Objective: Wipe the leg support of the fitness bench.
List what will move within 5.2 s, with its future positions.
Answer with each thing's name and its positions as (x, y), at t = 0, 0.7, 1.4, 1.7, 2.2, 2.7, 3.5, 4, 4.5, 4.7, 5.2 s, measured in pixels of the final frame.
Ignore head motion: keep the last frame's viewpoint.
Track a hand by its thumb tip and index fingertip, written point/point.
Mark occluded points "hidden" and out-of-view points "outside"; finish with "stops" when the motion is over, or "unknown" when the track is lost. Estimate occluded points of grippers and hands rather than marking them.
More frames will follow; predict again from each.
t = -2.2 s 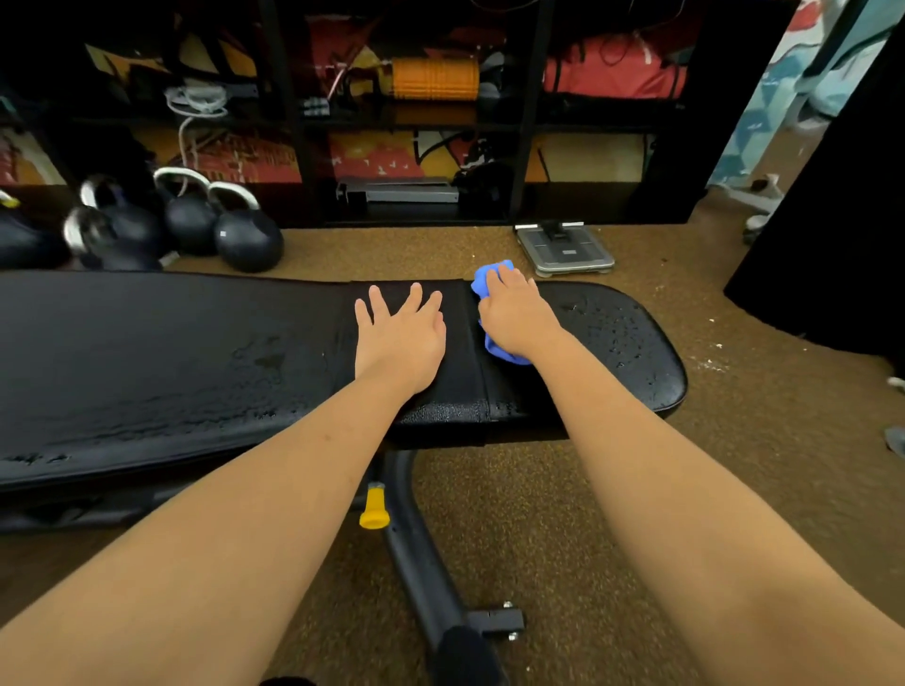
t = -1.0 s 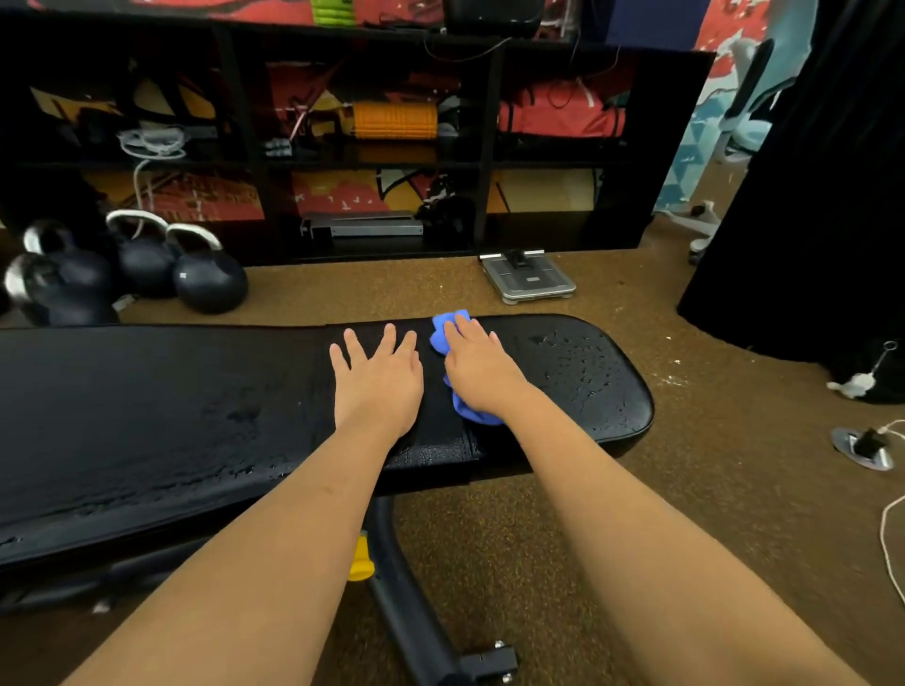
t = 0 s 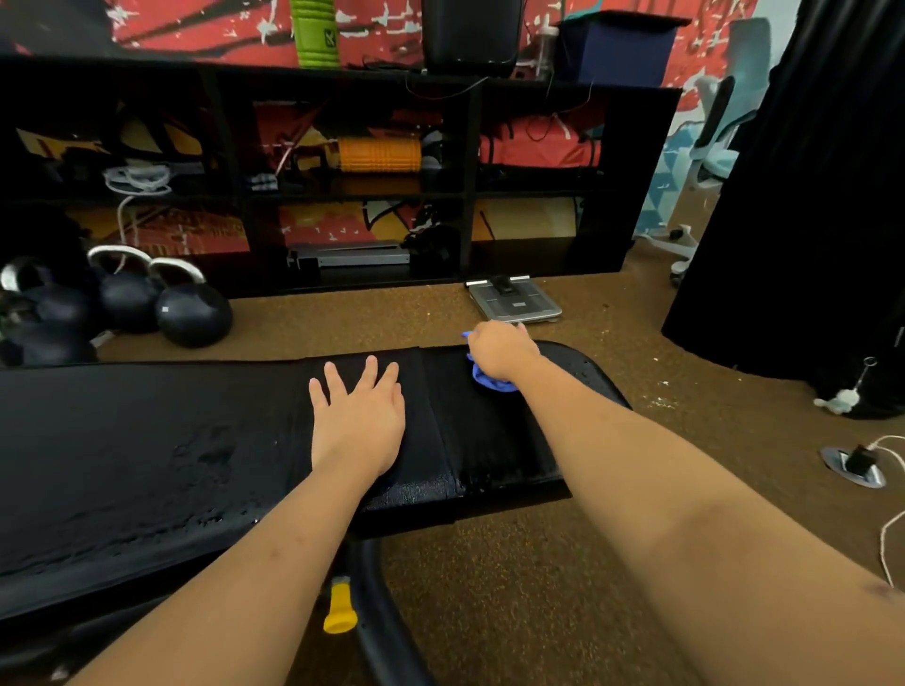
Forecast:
blue towel: (488, 373) (542, 361) (444, 420) (437, 385) (462, 417) (462, 443) (500, 447) (506, 421) (497, 380) (503, 399) (499, 380)
left hand: (393, 386)/(389, 354) (404, 380)/(394, 348) (402, 378)/(393, 348) (399, 377)/(392, 350) (395, 378)/(387, 353) (397, 377)/(390, 349) (412, 376)/(393, 348) stops
right hand: (478, 349)/(483, 357) (527, 335)/(537, 348) (448, 430)/(435, 393) (430, 360)/(435, 334) (457, 397)/(446, 367) (455, 439)/(449, 412) (495, 429)/(491, 395) (487, 406)/(491, 387) (481, 344)/(478, 333) (486, 380)/(486, 376) (491, 348)/(474, 338)

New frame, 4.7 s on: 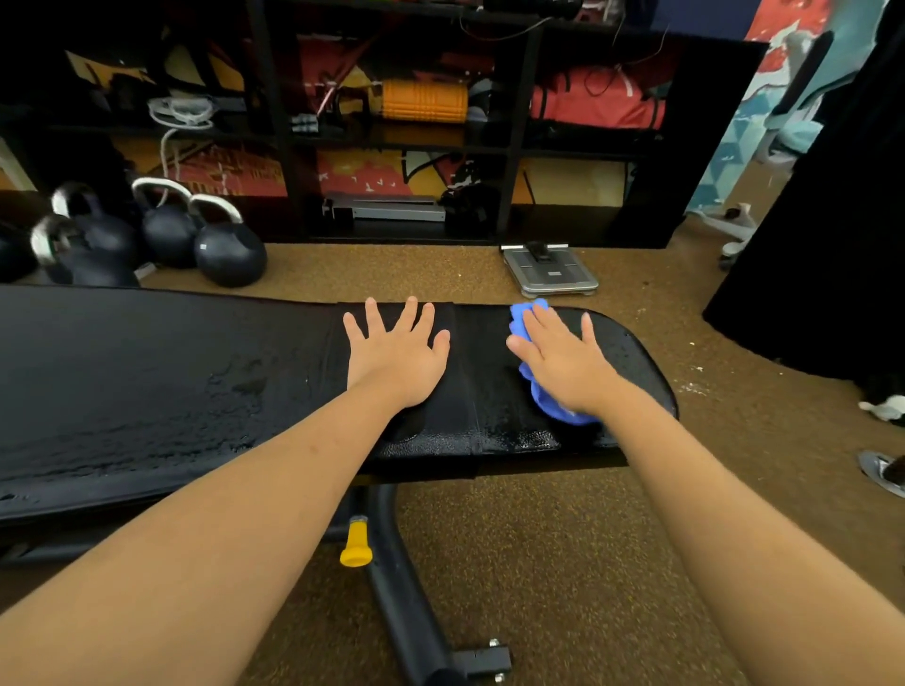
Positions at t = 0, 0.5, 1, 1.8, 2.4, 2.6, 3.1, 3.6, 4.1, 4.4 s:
blue towel: (536, 364) (532, 345) (550, 385) (535, 358) (554, 414) (535, 340) (519, 402) (479, 347) (472, 340) (555, 329)
right hand: (521, 342)/(520, 338) (528, 310)/(510, 299) (535, 357)/(536, 329) (516, 327)/(528, 303) (535, 383)/(540, 347) (532, 312)/(514, 296) (511, 374)/(501, 336) (467, 323)/(468, 303) (449, 286)/(467, 309) (555, 292)/(548, 292)

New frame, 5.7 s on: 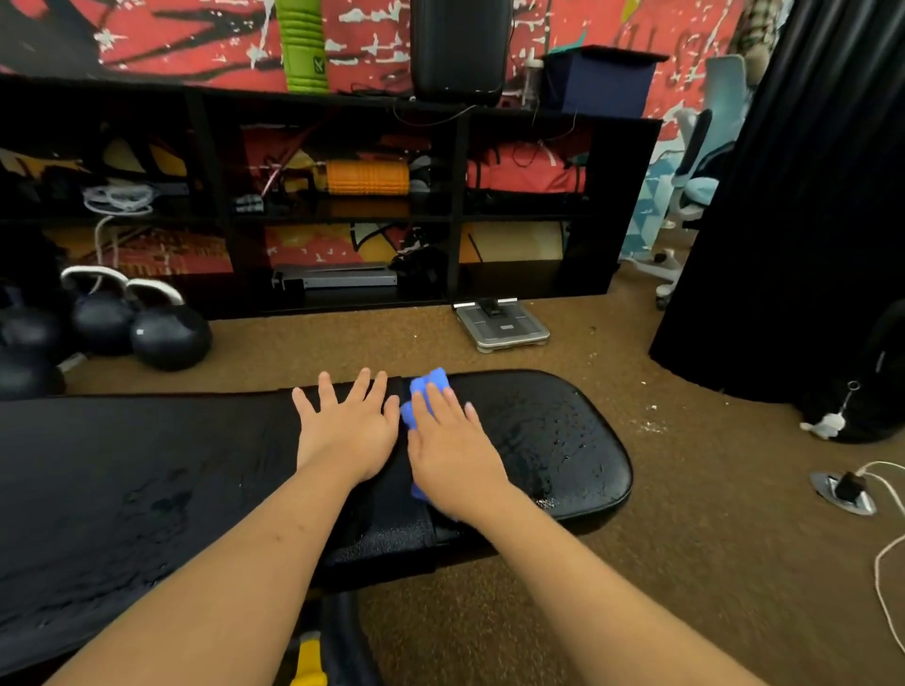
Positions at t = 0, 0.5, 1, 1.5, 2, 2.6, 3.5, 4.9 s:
blue towel: (424, 413) (418, 411) (417, 404) (491, 472) (432, 464) (416, 423) (517, 394) (451, 411)
right hand: (413, 427)/(421, 390) (405, 374)/(424, 349) (404, 372)/(423, 347) (485, 446)/(482, 405) (409, 446)/(422, 402) (397, 407)/(412, 376) (514, 364)/(511, 349) (447, 386)/(451, 369)

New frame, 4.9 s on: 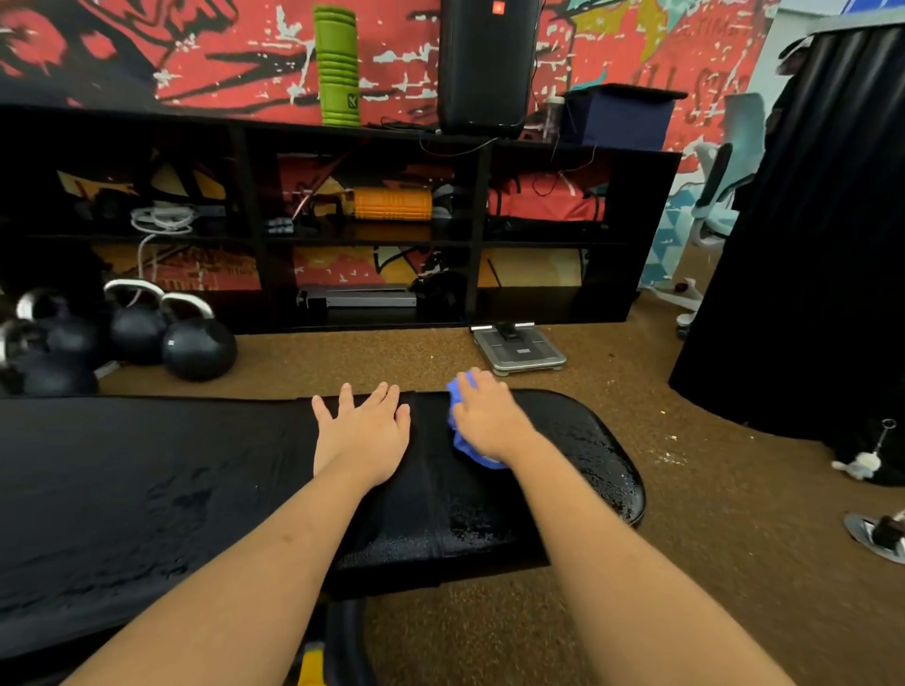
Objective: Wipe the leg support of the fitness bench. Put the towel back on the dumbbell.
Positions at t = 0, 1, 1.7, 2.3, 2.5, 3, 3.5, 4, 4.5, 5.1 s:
blue towel: (464, 427) (465, 423) (526, 479) (385, 381) (211, 325) outside hidden hidden hidden hidden
left hand: (403, 403)/(395, 380) (398, 401)/(393, 379) (409, 405)/(395, 381) (364, 325)/(368, 340) (232, 304)/(242, 297) outside unknown
right hand: (460, 402)/(465, 385) (462, 395)/(466, 384) (528, 483)/(533, 432) (352, 315)/(376, 303) (208, 254)/(204, 266) outside unknown

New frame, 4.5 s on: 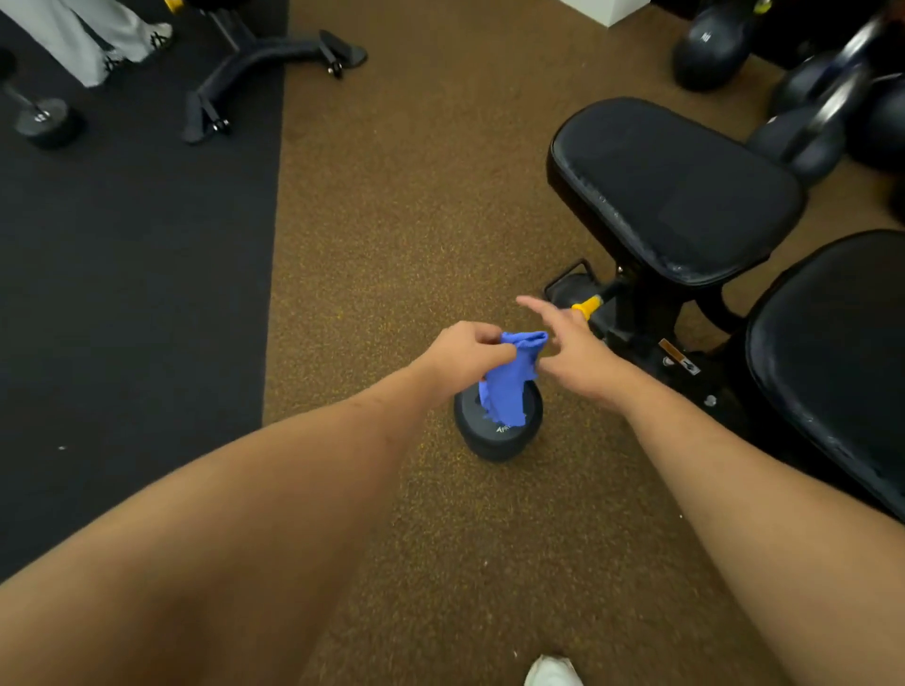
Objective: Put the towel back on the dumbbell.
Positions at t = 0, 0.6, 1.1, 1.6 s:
blue towel: (508, 376) (500, 367) (492, 432) (496, 391)
left hand: (508, 356)/(507, 365) (470, 370)/(483, 364) (425, 423)/(444, 426) (481, 441)/(497, 401)
right hand: (538, 369)/(513, 318) (531, 391)/(522, 381) (524, 438)/(542, 441) (514, 438)/(505, 396)

